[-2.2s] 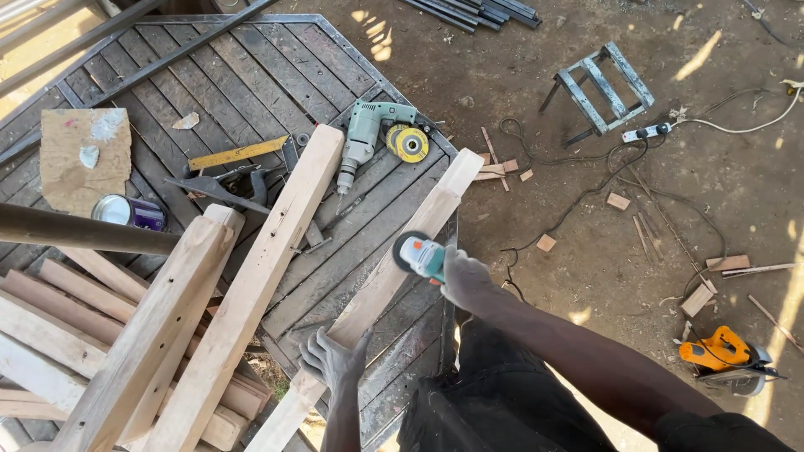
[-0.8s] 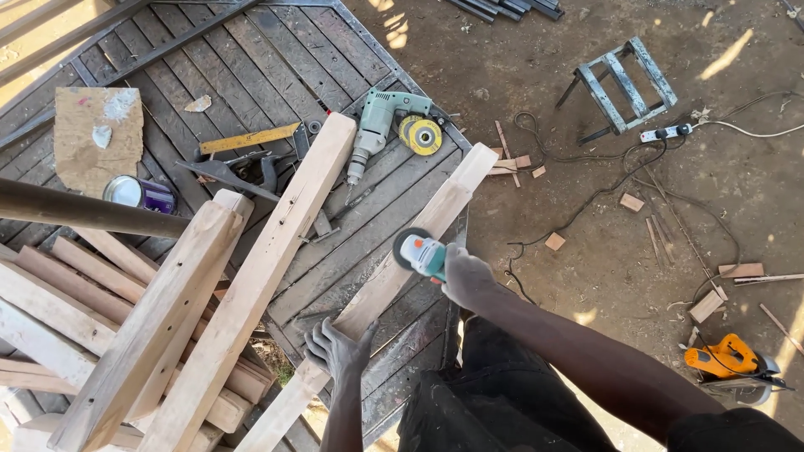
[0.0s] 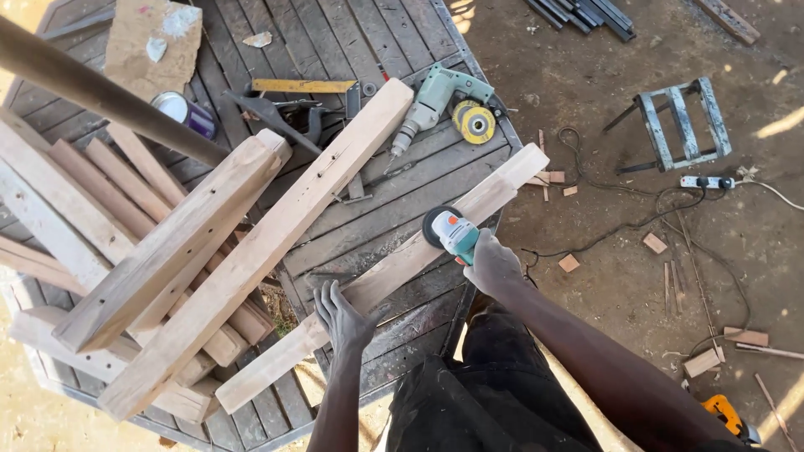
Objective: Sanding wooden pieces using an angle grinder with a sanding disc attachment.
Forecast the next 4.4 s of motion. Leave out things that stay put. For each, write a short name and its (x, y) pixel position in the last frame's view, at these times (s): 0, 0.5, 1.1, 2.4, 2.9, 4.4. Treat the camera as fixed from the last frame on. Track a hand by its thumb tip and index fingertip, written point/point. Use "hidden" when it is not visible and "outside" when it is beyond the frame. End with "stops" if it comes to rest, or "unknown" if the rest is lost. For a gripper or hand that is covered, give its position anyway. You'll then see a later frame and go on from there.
teal and white angle grinder: (460, 236) (432, 256) (427, 255) (431, 259) (363, 302) (348, 316)
short tapered wooden piece with drilled holes: (410, 257) (406, 262) (398, 264) (395, 268) (392, 271) (378, 284)
left hand: (390, 307)/(337, 281) (350, 336)/(303, 317) stops
right hand: (472, 264)/(483, 244) (449, 284)/(456, 262) (441, 282)/(452, 257) (440, 292)/(454, 263) (384, 324)/(384, 296) (366, 335)/(365, 305)

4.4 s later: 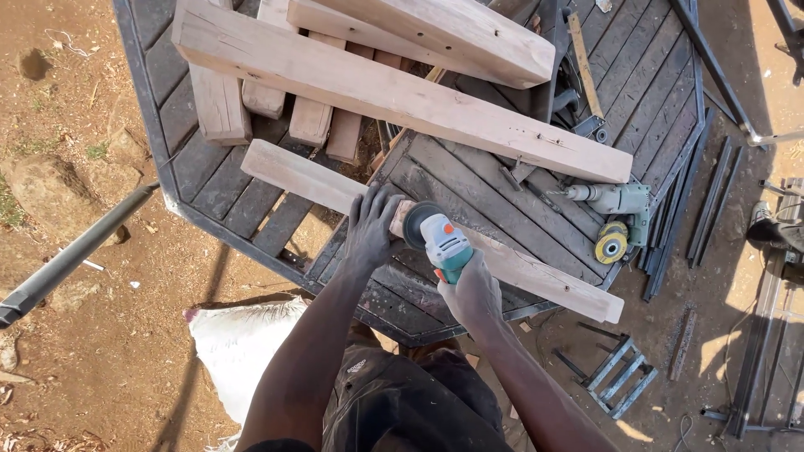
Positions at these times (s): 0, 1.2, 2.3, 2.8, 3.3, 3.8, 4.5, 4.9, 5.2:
teal and white angle grinder: (447, 249) (479, 249) (536, 284) (518, 268) (522, 269) (552, 292) (582, 309) (522, 275) (551, 294)
left hand: (415, 249)/(403, 198) (417, 248)/(403, 199) (414, 246)/(402, 197) (411, 247)/(401, 196) (407, 244)/(404, 193) (405, 245)/(405, 193) (433, 238)/(393, 196) (439, 235)/(391, 199) (425, 241)/(380, 204)
right hand: (446, 278)/(468, 260) (467, 281)/(493, 265) (514, 307)/(547, 300) (494, 292)/(527, 285) (511, 294)/(531, 291) (531, 314)/(556, 313) (558, 328)/(579, 332) (508, 305)/(530, 300) (536, 324)/(555, 317)

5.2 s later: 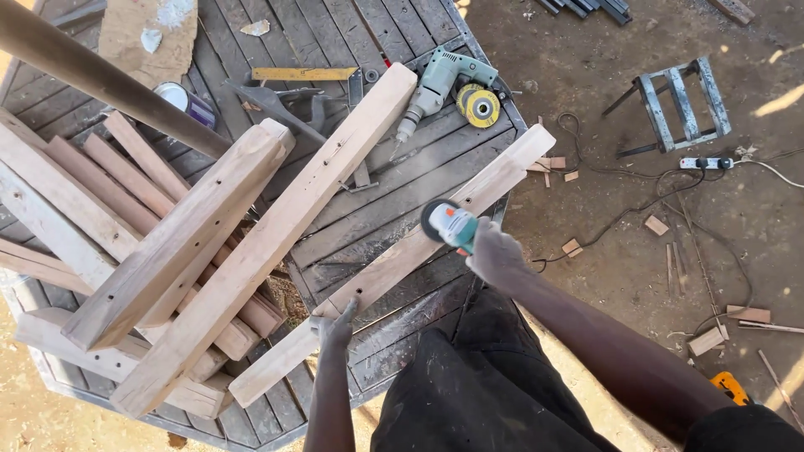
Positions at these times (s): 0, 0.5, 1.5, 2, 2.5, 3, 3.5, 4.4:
teal and white angle grinder: (456, 229) (425, 249) (461, 226) (511, 189) (524, 182) (466, 235) (540, 179) (500, 205)
left hand: (365, 304)/(323, 319) (365, 307)/(317, 319) (364, 305)/(305, 327) (359, 310)/(306, 327) (366, 307)/(323, 321) (366, 306)/(317, 322) (364, 306)/(311, 326) (364, 306)/(320, 318)
right hand: (474, 258)/(480, 235) (446, 277)/(452, 254) (472, 258)/(489, 233) (510, 221)/(533, 202) (528, 214)/(546, 197) (485, 263)/(495, 240) (536, 212)/(558, 194) (497, 238)/(526, 219)

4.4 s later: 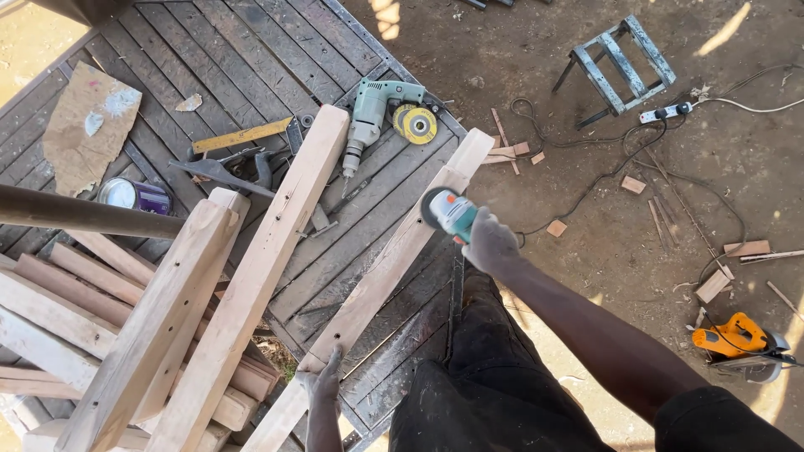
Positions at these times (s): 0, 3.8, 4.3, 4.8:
teal and white angle grinder: (455, 216) (456, 203) (412, 245) (409, 257)
right hand: (460, 248)/(483, 223) (462, 233)/(479, 211) (432, 270)/(436, 245) (426, 283)/(434, 260)

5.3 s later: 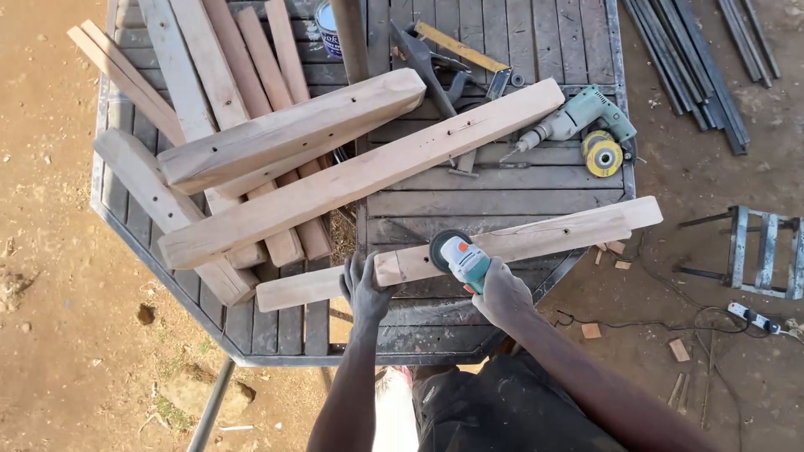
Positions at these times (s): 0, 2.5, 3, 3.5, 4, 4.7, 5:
teal and white angle grinder: (466, 262) (703, 313) (696, 316) (657, 298) (589, 262) (574, 259) (613, 252)
short tapered wooden piece with drilled holes: (502, 245) hidden (503, 243) (480, 259) (500, 256) stops
right hand: (482, 295)/(492, 273) (672, 336)/(695, 335) (669, 338)/(692, 331) (635, 327)/(662, 321) (575, 289)/(607, 284) (562, 291)/(594, 280) (595, 281)/(631, 274)

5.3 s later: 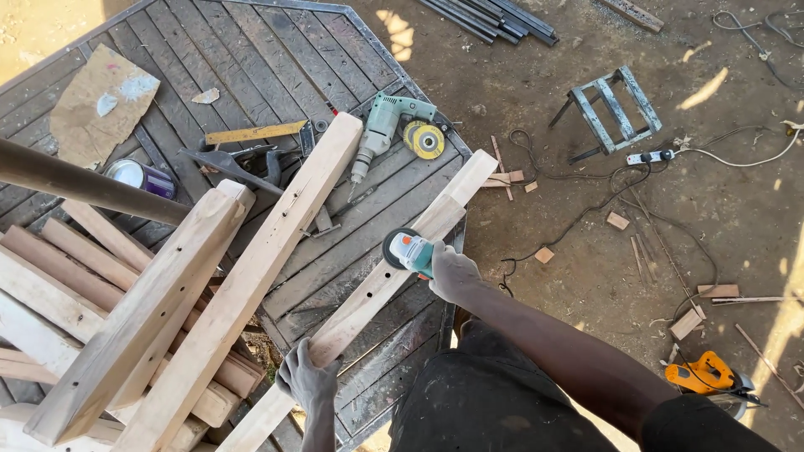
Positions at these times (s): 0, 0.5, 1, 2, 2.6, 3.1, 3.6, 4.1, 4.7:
teal and white angle grinder: (415, 254) (457, 220) (398, 282) (311, 367) (406, 265) (476, 251) (477, 253) (469, 240) (460, 245)
short tapered wooden piece with drilled holes: (382, 281) (385, 274) (372, 289) (373, 290) (370, 295) (365, 305) (374, 310) (379, 309) (371, 309)
left hand: (345, 358)/(308, 339) (338, 362)/(312, 338) (330, 377)/(278, 370) outside/(280, 409) (289, 388)/(290, 381) (304, 358)/(320, 398) (314, 352)/(336, 373) (326, 366)/(338, 375) (303, 347)/(328, 359)
right hand: (431, 282)/(441, 253) (464, 254)/(483, 230) (422, 306)/(423, 283) (346, 376)/(334, 349) (421, 293)/(429, 263) (475, 289)/(501, 254) (475, 291)/(491, 261) (468, 276)/(477, 257) (463, 282)/(468, 263)

